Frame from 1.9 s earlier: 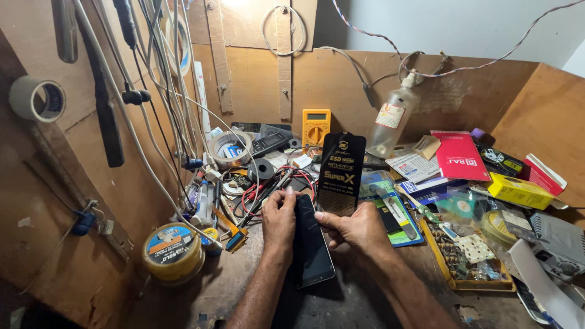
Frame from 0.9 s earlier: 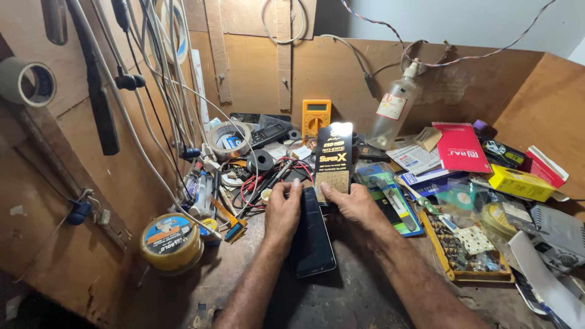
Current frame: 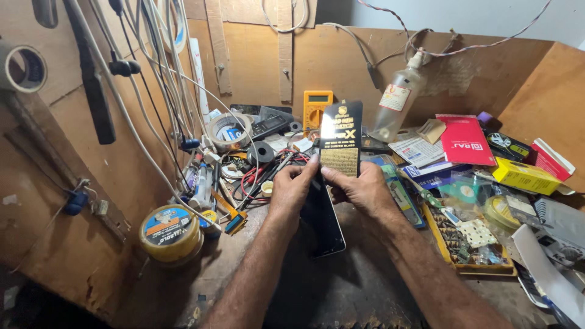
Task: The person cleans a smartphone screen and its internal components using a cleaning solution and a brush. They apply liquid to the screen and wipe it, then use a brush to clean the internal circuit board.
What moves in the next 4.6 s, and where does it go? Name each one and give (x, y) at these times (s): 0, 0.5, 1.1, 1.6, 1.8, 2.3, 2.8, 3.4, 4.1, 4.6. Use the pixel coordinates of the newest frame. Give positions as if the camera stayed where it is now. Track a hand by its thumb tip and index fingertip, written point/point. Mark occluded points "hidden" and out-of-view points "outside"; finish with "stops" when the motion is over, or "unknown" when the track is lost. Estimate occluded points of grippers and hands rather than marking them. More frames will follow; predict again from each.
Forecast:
black and gold screen protector card: (340, 142) (342, 144) (346, 144) (350, 154) (350, 156) (350, 158) (357, 165) (375, 176) (383, 185) (388, 191)
left hand: (314, 160)/(314, 174) (322, 163)/(314, 173) (322, 168)/(316, 180) (321, 169)/(312, 176) (322, 170)/(311, 176) stops
right hand: (327, 171)/(327, 175) (326, 175)/(328, 177) (329, 178)/(331, 178) (332, 189)/(336, 190) (334, 192)/(337, 191) (334, 200)/(340, 200) (340, 207)/(344, 206) (344, 220)/(353, 220) (350, 230)/(362, 229) (355, 235)/(365, 233)

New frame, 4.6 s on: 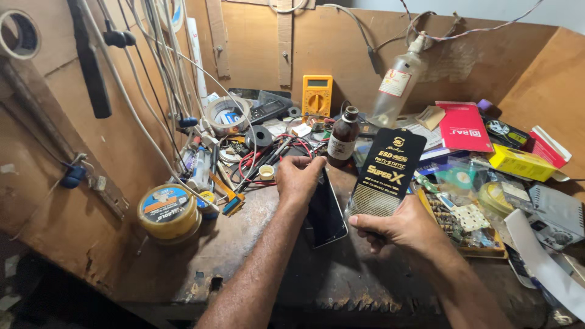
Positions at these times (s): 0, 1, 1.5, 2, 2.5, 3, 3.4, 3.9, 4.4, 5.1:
black smartphone: (324, 207) (299, 180) (299, 181) (299, 181) (300, 182) (300, 184) (297, 183) (294, 169) (283, 172) (283, 176)
black and gold screen protector card: (386, 175) (355, 139) (353, 135) (338, 124) (331, 121) (329, 122) (328, 134) (334, 126) (316, 131) (316, 133)
small brown bottle: (343, 138) (343, 138) (343, 138) (343, 138) (343, 138) (343, 138) (343, 138) (343, 138) (343, 138) (345, 122)
left hand: (323, 159)/(307, 163) (289, 134)/(279, 138) (290, 134)/(280, 140) (290, 133)/(279, 139) (291, 133)/(280, 139) (291, 134)/(280, 139) (289, 135)/(276, 142) (270, 129)/(258, 128) (275, 155)/(275, 148) (278, 161)/(275, 153)
right hand: (352, 218)/(362, 216) (318, 176)/(322, 177) (317, 174)/(321, 175) (312, 168)/(316, 170) (309, 165)/(311, 160) (307, 168)/(312, 162) (310, 185)/(316, 186) (316, 182)/(316, 179) (335, 158)/(344, 157) (340, 146)/(353, 126)

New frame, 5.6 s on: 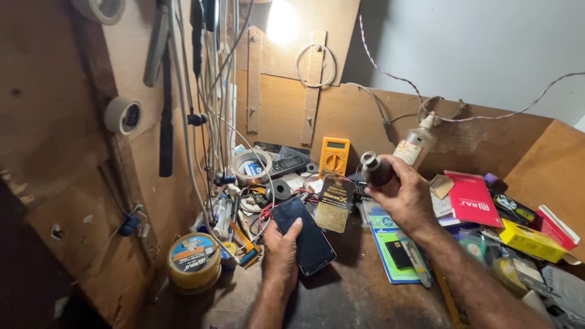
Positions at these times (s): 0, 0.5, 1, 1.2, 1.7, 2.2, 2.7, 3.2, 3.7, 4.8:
black and gold screen protector card: (335, 204) (332, 202) (332, 203) (333, 202) (333, 203) (333, 203) (332, 203) (331, 195) (330, 192) (335, 196)
small brown bottle: (378, 171) (351, 197) (346, 198) (347, 198) (346, 198) (346, 198) (347, 198) (367, 184) (365, 203) (361, 203)
left hand: (299, 220)/(297, 209) (299, 221)/(298, 213) (300, 222)/(297, 211) (299, 221)/(297, 211) (298, 221)/(297, 209) (298, 221)/(296, 210) (298, 221)/(297, 212) (285, 217)/(292, 209) stops
right hand: (366, 191)/(378, 160) (365, 201)/(347, 182) (361, 198)/(342, 182) (358, 196)/(343, 182) (355, 195)/(342, 182) (357, 197)/(343, 184) (356, 197)/(345, 185) (357, 203)/(372, 176) (351, 213)/(374, 194) (354, 214)/(370, 193)

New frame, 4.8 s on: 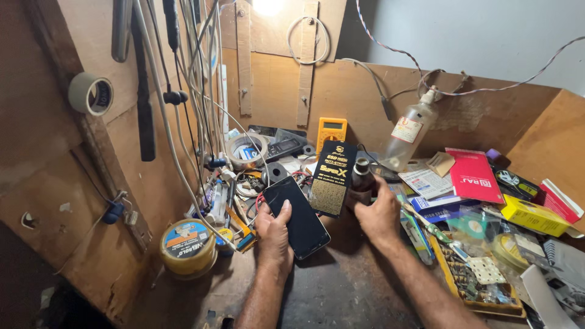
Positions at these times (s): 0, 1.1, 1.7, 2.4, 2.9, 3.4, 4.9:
black and gold screen protector card: (333, 178) (340, 184) (339, 184) (340, 175) (342, 182) (346, 190) (355, 210)
right hand: (354, 196)/(369, 174) (336, 198)/(333, 202) (327, 210)/(331, 213) (327, 211)/(329, 214) (329, 223)/(332, 226) (335, 232)/(339, 235) (338, 247)/(342, 251)

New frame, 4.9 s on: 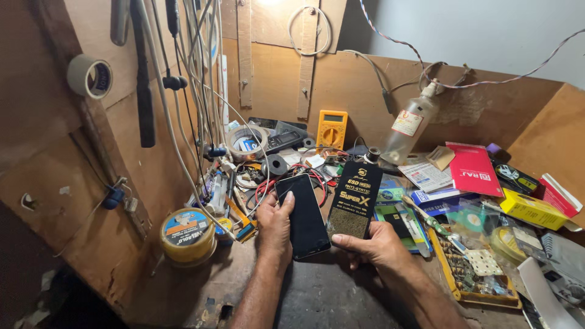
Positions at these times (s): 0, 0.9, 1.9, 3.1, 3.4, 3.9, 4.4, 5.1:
black smartphone: (303, 217) (303, 215) (301, 206) (318, 213) (322, 214) stops
black and gold screen protector card: (355, 202) (356, 197) (342, 176) (342, 162) (337, 159) stops
left hand: (291, 193)/(295, 187) (290, 191)/(294, 185) (289, 190)/(260, 175) (325, 206)/(297, 172) (334, 210)/(317, 176) (308, 180)/(320, 183) (311, 172)/(314, 177) (309, 177)/(308, 177)
right hand: (338, 239)/(342, 242) (335, 237)/(338, 238) (329, 221)/(332, 218) (333, 196)/(334, 201) (333, 190)/(335, 201) (329, 189)/(328, 199) (327, 190)/(328, 201) (328, 198)/(335, 207)

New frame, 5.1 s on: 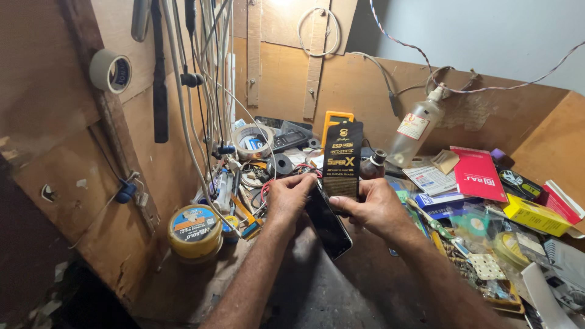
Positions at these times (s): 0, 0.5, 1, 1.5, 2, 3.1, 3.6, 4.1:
black smartphone: (325, 218) (323, 211) (322, 211) (320, 211) (318, 211) (310, 190) (300, 189) (286, 188)
black and gold screen protector card: (342, 163) (350, 173) (366, 187) (367, 191) (374, 194) (407, 220) (380, 208) (344, 196)
left hand: (314, 177)/(313, 178) (312, 173)/(304, 175) (306, 171)/(300, 174) (304, 173)/(300, 178) (303, 173)/(304, 178) (288, 162)/(266, 155) (292, 163)/(251, 147) (297, 170)/(249, 139)
right hand: (333, 199)/(339, 208) (349, 218)/(362, 227) (353, 229)/(364, 233) (354, 234)/(363, 241) (356, 235)/(366, 244) (367, 232)/(366, 226) (354, 236)/(357, 238) (329, 228)/(334, 229)

